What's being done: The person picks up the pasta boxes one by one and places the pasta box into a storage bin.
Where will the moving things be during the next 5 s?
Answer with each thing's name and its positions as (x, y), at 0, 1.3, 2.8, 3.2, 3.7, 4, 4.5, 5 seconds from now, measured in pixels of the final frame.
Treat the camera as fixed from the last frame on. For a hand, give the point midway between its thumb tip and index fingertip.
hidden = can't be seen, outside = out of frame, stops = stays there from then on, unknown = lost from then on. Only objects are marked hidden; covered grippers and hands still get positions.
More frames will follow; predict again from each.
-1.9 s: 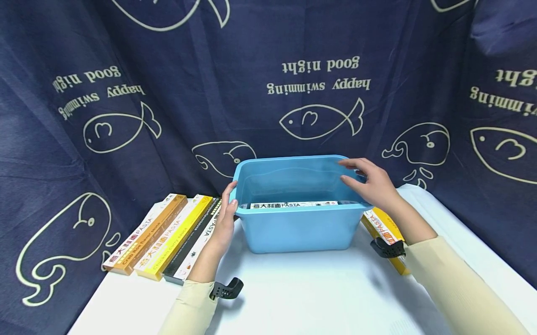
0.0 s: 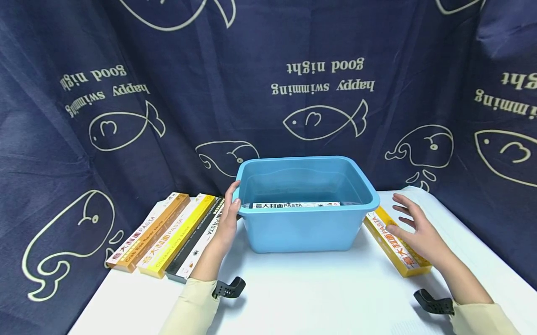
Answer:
yellow pasta box: (394, 236) (394, 236) (393, 238) (394, 234) (397, 230) (399, 229) (401, 226) (405, 222)
right hand: (392, 209) (399, 238) (401, 249) (405, 247) (413, 242) (416, 238) (420, 232) (427, 225)

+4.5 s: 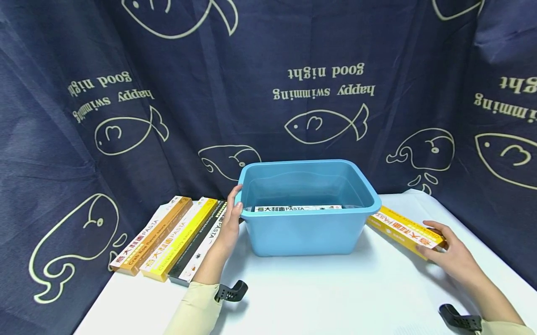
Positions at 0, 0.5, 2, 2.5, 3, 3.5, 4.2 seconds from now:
yellow pasta box: (402, 228) (406, 224) (408, 217) (415, 206) (418, 189) (417, 175) (399, 171)
right hand: (422, 235) (429, 228) (438, 219) (451, 207) (467, 197) (473, 184) (459, 177)

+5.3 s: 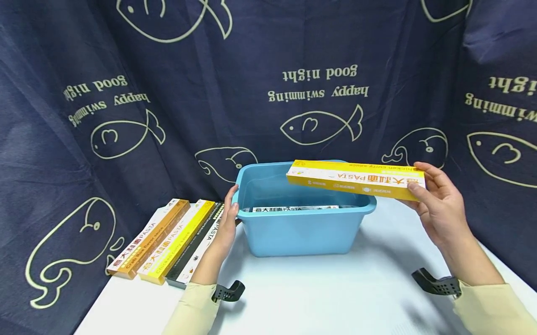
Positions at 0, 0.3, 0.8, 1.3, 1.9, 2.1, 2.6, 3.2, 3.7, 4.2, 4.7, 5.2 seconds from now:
yellow pasta box: (357, 179) (346, 184) (331, 188) (325, 192) (314, 195) (313, 197) (315, 199) (312, 201) (308, 202) (305, 204) stops
right hand: (412, 175) (400, 176) (382, 177) (371, 177) (355, 178) (352, 178) (348, 180) (346, 180) (340, 188) (337, 191) (340, 194) (340, 196)

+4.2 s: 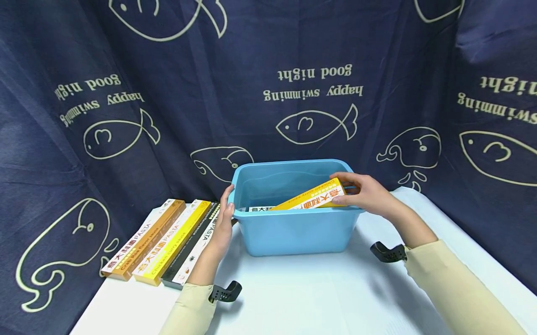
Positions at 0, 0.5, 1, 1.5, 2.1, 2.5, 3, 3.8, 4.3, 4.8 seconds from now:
right hand: (333, 190) (336, 193) (336, 195) (335, 194) (342, 185) (350, 185) (356, 188) (358, 192) stops

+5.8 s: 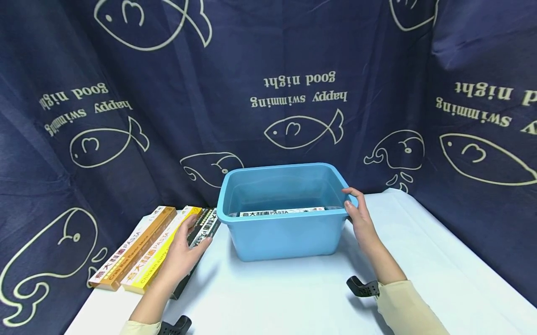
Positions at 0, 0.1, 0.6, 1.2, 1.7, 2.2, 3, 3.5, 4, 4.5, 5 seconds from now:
black and white pasta box: (196, 240) (196, 240) (196, 240) (196, 240) (196, 240) (193, 248) (190, 249) (189, 247) (186, 244) (183, 242) (181, 242)
left hand: (202, 226) (200, 228) (191, 243) (180, 258) (176, 268) (176, 277) (173, 278) (171, 275) (166, 267) (156, 262) (152, 261)

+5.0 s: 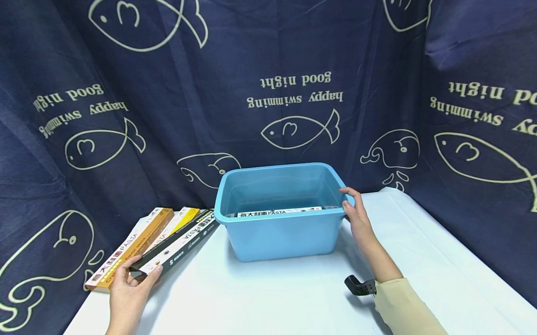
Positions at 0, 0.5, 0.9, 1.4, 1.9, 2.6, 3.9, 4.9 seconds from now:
black and white pasta box: (178, 243) (177, 242) (174, 241) (170, 235) (168, 224) (166, 214) (189, 190) (225, 183)
left hand: (150, 262) (147, 262) (144, 260) (134, 254) (130, 245) (129, 235) (146, 212) (179, 190)

